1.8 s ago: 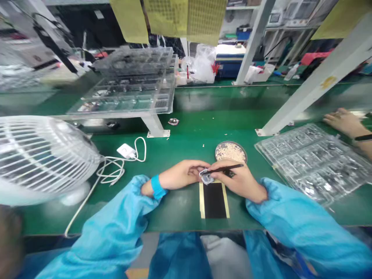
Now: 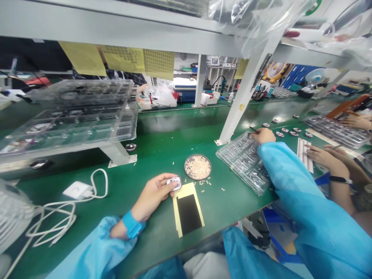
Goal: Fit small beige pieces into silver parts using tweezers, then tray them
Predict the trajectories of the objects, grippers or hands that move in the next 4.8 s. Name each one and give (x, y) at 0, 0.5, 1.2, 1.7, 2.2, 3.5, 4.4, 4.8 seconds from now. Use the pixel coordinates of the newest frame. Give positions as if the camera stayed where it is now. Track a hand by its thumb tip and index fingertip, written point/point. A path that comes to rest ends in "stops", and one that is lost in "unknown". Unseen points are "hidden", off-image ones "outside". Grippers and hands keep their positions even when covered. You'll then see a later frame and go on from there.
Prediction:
black tweezers: (254, 130) (212, 146) (192, 170) (193, 170) (188, 172) (190, 176) (201, 162) (202, 159)
silver and pink casing: (174, 184) (174, 186) (178, 180) (177, 181) (177, 180) (176, 183) (175, 177) (159, 147)
small silver and black insert: hidden (202, 154) (177, 179) (176, 180) (175, 180) hidden hidden hidden
left hand: (179, 181)/(179, 178) (178, 178)/(179, 179) (178, 187)/(178, 171) (180, 185)/(178, 172) (180, 182)/(180, 174) (178, 184)/(182, 178) (174, 179)/(176, 172) (162, 142)/(157, 137)
right hand: (251, 135)/(255, 134) (203, 154)/(202, 152) (181, 178)/(186, 183) (180, 178)/(187, 179) (179, 182)/(181, 177) (183, 181)/(182, 179) (196, 165)/(195, 166) (201, 161)/(201, 163)

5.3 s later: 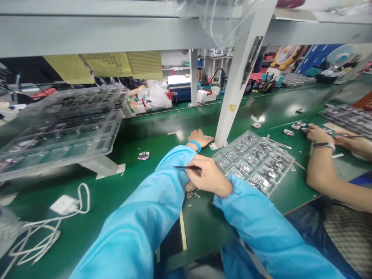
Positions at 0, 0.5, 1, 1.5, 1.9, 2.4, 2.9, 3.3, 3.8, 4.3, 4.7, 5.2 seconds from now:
black tweezers: (188, 167) (179, 185) (173, 195) (176, 194) (171, 202) (176, 194) (176, 189) (173, 196) (257, 134) (259, 134) (257, 127) (253, 131)
silver and pink casing: (208, 138) (160, 160) (138, 217) (142, 215) (143, 214) (142, 213) (139, 213) (140, 206) (143, 211) (133, 219) (136, 218) (144, 215)
left hand: (213, 140)/(202, 135) (170, 162)/(165, 153) (158, 206)/(158, 201) (158, 206)/(159, 202) (158, 206)/(160, 202) (157, 203)/(163, 197) (155, 203)/(162, 194) (153, 195)/(157, 188) (159, 199)/(159, 194) (156, 198)/(155, 200) (154, 195)/(160, 198) (154, 194)/(163, 195)
right hand: (188, 170)/(185, 172) (170, 194)/(171, 194) (163, 206)/(165, 204) (166, 203)/(164, 202) (165, 207)/(160, 206) (166, 203)/(164, 200) (164, 199)/(167, 197) (170, 198)/(174, 205) (250, 139)/(259, 140) (251, 137)/(255, 138) (251, 133)/(256, 133) (249, 138)/(253, 135)

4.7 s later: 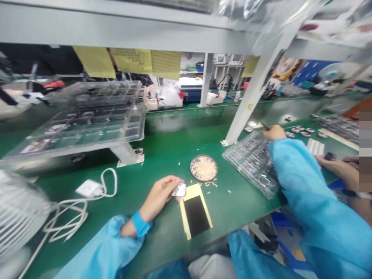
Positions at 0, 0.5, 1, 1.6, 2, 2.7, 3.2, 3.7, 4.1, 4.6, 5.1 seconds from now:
black tweezers: (266, 127) (261, 131) (224, 150) (197, 177) (197, 176) (198, 175) (200, 177) (206, 172) (224, 166) (250, 180) (238, 158)
silver and pink casing: (179, 190) (179, 189) (181, 188) (184, 183) (185, 184) (183, 181) (192, 181) (198, 172) (203, 178) (226, 178) (220, 160)
small silver and black insert: hidden hidden (210, 153) (184, 182) (184, 183) (182, 182) hidden hidden hidden hidden hidden
left hand: (182, 178)/(184, 183) (181, 178)/(185, 181) (183, 181)/(185, 180) (186, 190)/(184, 174) (185, 191)/(184, 173) (185, 186)/(183, 174) (190, 188)/(192, 178) (199, 180)/(200, 170) (208, 180)/(211, 173) (232, 181)/(237, 174) (224, 160)/(230, 155)
right hand: (260, 132)/(263, 133) (258, 137)/(261, 135) (215, 155)/(215, 148) (188, 187)/(192, 192) (188, 183)/(196, 192) (187, 184)/(193, 181) (190, 184)/(191, 183) (197, 174)/(194, 171) (214, 169)/(212, 172) (243, 182)/(240, 179) (234, 159)/(232, 157)

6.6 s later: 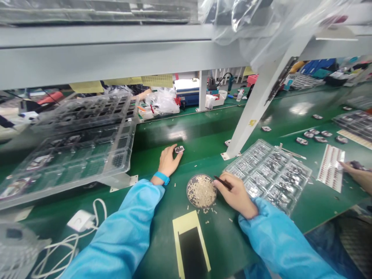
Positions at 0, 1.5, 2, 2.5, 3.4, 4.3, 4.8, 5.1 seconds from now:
black tweezers: (223, 183) hidden hidden hidden hidden (248, 186) (242, 182) (244, 180)
silver and pink casing: (179, 149) (160, 152) stops
silver and pink casing: (228, 143) (228, 143) (228, 143) (228, 143) (228, 143) (228, 143) (209, 149) (206, 198)
round dish of beige pieces: (202, 191) (202, 191) (202, 189) (209, 185) stops
left hand: (181, 153)/(178, 146) (183, 183)/(179, 181) (195, 194)/(192, 177) (211, 200)/(204, 172) (209, 227)/(211, 209) (201, 171)/(201, 162) (211, 154)/(208, 148) (205, 195)/(204, 184)
right hand: (216, 181)/(220, 188) (352, 134)/(319, 130) unknown

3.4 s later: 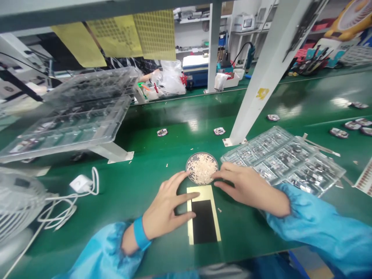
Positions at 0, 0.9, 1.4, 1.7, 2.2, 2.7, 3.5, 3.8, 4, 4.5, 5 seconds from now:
black tweezers: hidden (242, 175) (238, 170) (238, 167) (211, 193) (212, 192) (215, 203) (217, 203) (216, 202) (214, 187) (215, 183)
silver and pink casing: (219, 131) (219, 131) (206, 131) (186, 179) (182, 203) (183, 206) (182, 200) (182, 199) (184, 197) (174, 181) (176, 204)
left hand: (192, 213)/(199, 194) (193, 153)/(195, 145) (209, 138)/(207, 131) (189, 179)/(192, 167) (186, 199)/(192, 190) (187, 201)/(193, 193) (186, 197)/(183, 192) (186, 196)/(185, 191) (187, 197)/(186, 188) (175, 184)/(172, 175) (183, 190)/(188, 190)
right hand: (219, 182)/(214, 179) (226, 174)/(220, 175) (221, 170)/(224, 177) (222, 172)/(223, 170) (201, 201)/(198, 197) (201, 202)/(198, 198) (200, 213)/(195, 208) (198, 214)/(193, 208) (198, 210)/(194, 206) (202, 191)/(205, 194) (202, 191)/(204, 189)

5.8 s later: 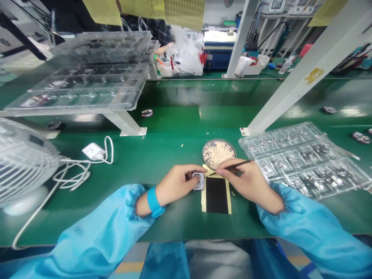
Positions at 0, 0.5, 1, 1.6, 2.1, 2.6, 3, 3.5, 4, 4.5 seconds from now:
black tweezers: (231, 167) (231, 180) (229, 180) (325, 161) (297, 192) (303, 177) (232, 173) (225, 167) stops
silver and pink casing: (198, 181) (200, 181) (200, 181) (200, 178) (209, 179) (202, 186) (202, 175) (206, 169) (205, 170) (206, 173)
small silver and black insert: hidden hidden hidden hidden hidden (278, 176) (213, 176) (206, 170) (205, 171) (205, 173)
left hand: (202, 179)/(208, 172) (201, 179)/(207, 171) (200, 179)/(207, 170) (203, 173)/(206, 166) (211, 181)/(211, 164) (211, 178)/(208, 180) (203, 169)/(205, 165) (206, 180)/(205, 162) (207, 177)/(207, 164) (207, 178)/(206, 167)
right hand: (219, 170)/(217, 171) (215, 183)/(212, 178) (215, 184)/(212, 178) (306, 159)/(284, 164) (290, 195)/(285, 184) (285, 183)/(288, 180) (217, 176)/(214, 177) (211, 172)/(213, 182) (210, 170)/(214, 182) (209, 175)/(213, 170)

